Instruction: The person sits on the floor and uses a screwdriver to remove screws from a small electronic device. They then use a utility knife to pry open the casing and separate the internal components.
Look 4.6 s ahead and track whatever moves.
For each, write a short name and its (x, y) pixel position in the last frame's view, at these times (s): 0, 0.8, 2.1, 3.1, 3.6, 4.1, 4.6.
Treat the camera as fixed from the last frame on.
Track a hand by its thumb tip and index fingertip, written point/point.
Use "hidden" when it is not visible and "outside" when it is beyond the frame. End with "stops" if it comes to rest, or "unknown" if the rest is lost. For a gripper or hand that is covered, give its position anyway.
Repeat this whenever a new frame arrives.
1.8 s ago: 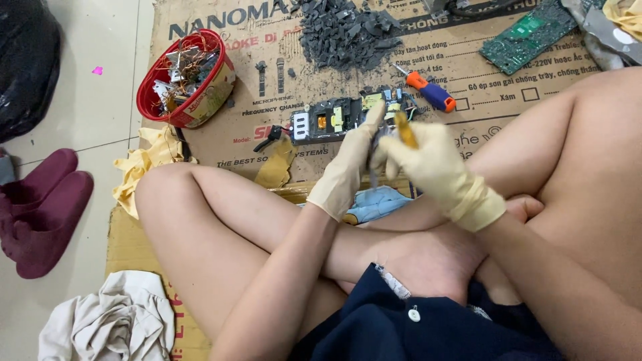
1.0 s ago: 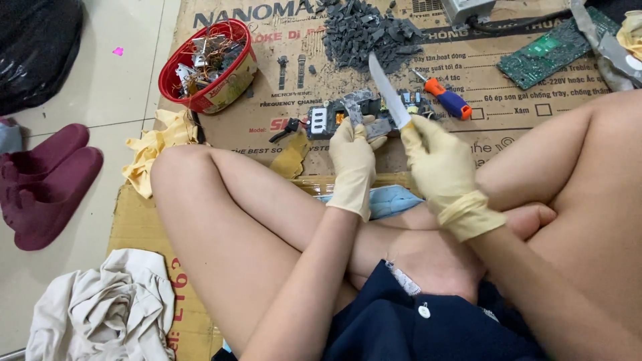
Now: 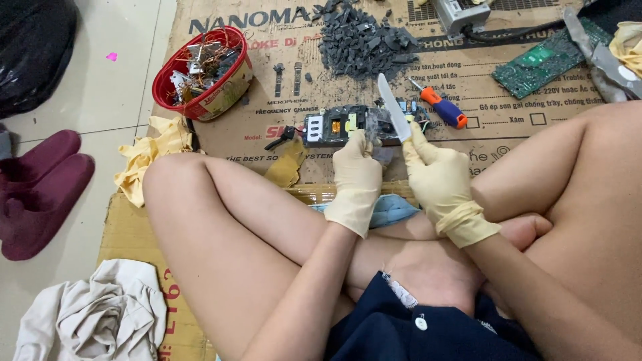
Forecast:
yellow-handled knife: (402, 131) (393, 130) (385, 142) (387, 141) (385, 138) (391, 135) (385, 137)
bent silver metal plate: (377, 134) (379, 139) (370, 144) (370, 142) (364, 136) (371, 133) (370, 141)
left hand: (364, 144)/(375, 149) (374, 142)/(380, 152) (360, 146)/(370, 151) (354, 143)/(366, 149) (351, 138)/(366, 141) (360, 141)/(370, 146) (358, 145)/(368, 150)
right hand: (407, 150)/(411, 125) (399, 150)/(402, 126) (391, 161)/(390, 138) (394, 160)/(394, 139) (391, 156)/(392, 135) (395, 152)/(398, 131) (390, 155)/(391, 135)

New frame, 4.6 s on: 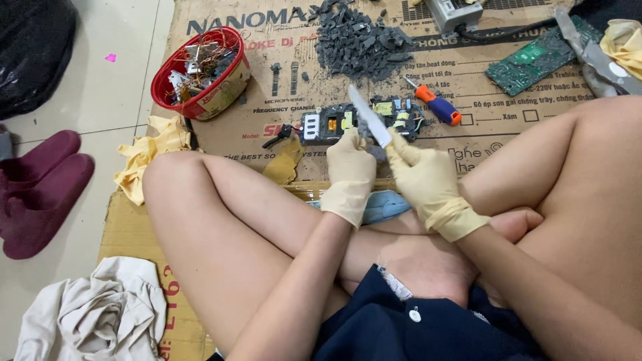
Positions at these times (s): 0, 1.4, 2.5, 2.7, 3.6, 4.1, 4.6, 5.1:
yellow-handled knife: (383, 137) (416, 137) (429, 112) (448, 107) (385, 137) stops
bent silver metal plate: (369, 141) (370, 140) (387, 138) (395, 103) (374, 102) stops
left hand: (357, 146)/(367, 150) (345, 142)/(354, 136) (388, 134)/(383, 132) (366, 98)/(388, 121) (385, 143)/(379, 127) (385, 142)/(384, 133) (373, 141)/(373, 131) (364, 137)/(366, 132)
right hand: (388, 155)/(390, 135) (411, 154)/(401, 146) (409, 125)/(413, 135) (420, 110)/(421, 119) (380, 147)/(398, 115) (387, 146)/(398, 120) (388, 150)/(396, 127) (390, 148)/(394, 109)

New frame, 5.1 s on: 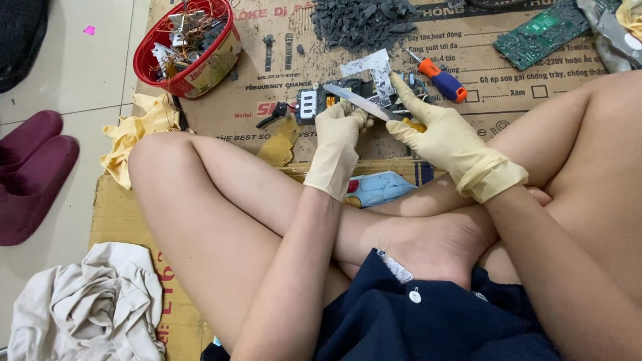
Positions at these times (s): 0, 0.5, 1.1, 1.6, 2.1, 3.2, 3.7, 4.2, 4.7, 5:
left hand: (362, 115)/(364, 110) (363, 113)/(364, 108) (367, 113)/(364, 113) (368, 108)/(370, 113) (371, 110)/(372, 115) (364, 117)/(362, 115) (374, 111)/(368, 113) (374, 108)/(374, 112) (368, 111)/(376, 112) (366, 119)/(370, 123)
right hand: (390, 127)/(394, 83) (388, 131)/(395, 110) (390, 132)/(396, 113) (387, 127)/(395, 108) (390, 130)/(395, 110) (381, 126)/(398, 108) (377, 129)/(389, 114) (383, 126)/(397, 110) stops

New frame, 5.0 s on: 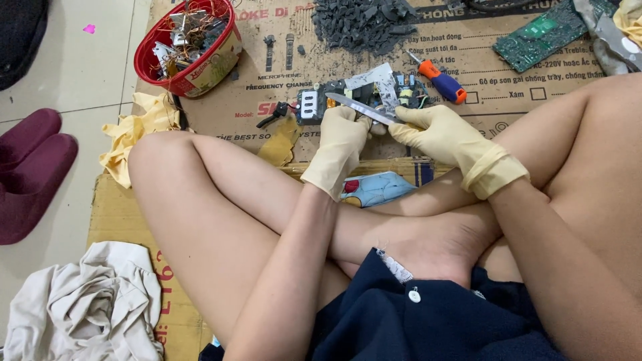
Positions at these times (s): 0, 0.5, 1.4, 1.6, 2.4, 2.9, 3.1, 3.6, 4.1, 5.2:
yellow-handled knife: (386, 120) (391, 111) (387, 118) (387, 109) (400, 98) (422, 103) (436, 97) (430, 99) (410, 104) (411, 94)
bent silver metal plate: (377, 84) (382, 81) (379, 85) (380, 87) (369, 89) (391, 120) (393, 112) (395, 88) (361, 102) (359, 95)
left hand: (367, 119)/(371, 123) (377, 113)/(385, 115) (372, 114)/(375, 113) (375, 110)/(381, 111) (370, 114)/(377, 115) (388, 117)/(389, 133) (375, 105)/(383, 110) (400, 90)/(404, 114) (351, 93)/(359, 106) (350, 91)/(366, 116)
right hand: (389, 130)/(396, 110) (389, 125)/(400, 108) (383, 130)/(393, 113) (386, 124)/(398, 108) (412, 90)/(404, 131) (415, 86)/(410, 122) (418, 94)/(419, 107) (405, 108)/(414, 110) (395, 101)/(393, 131) (415, 103)/(403, 128)

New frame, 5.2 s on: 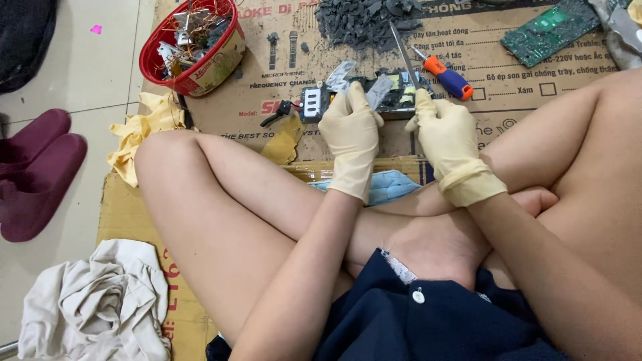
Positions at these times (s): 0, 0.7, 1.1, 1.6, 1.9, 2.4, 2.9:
yellow-handled knife: (417, 88) (373, 118) (382, 106) (381, 106) (381, 108) (370, 114) (402, 89)
bent silver metal plate: (363, 89) (353, 93) (357, 89) (355, 89) (354, 88) (347, 92) (339, 91)
left hand: (355, 86)/(371, 110) (348, 89)/(359, 110) (350, 90)/(363, 110) (344, 89)/(358, 110) (340, 89)/(356, 106) (340, 91)/(353, 108) (330, 88)/(347, 108)
right hand: (420, 97)/(409, 123) (380, 126)/(381, 145) (388, 114)/(386, 145) (384, 112)/(384, 139) (386, 119)/(387, 141) (376, 122)/(379, 142) (411, 97)/(399, 113)

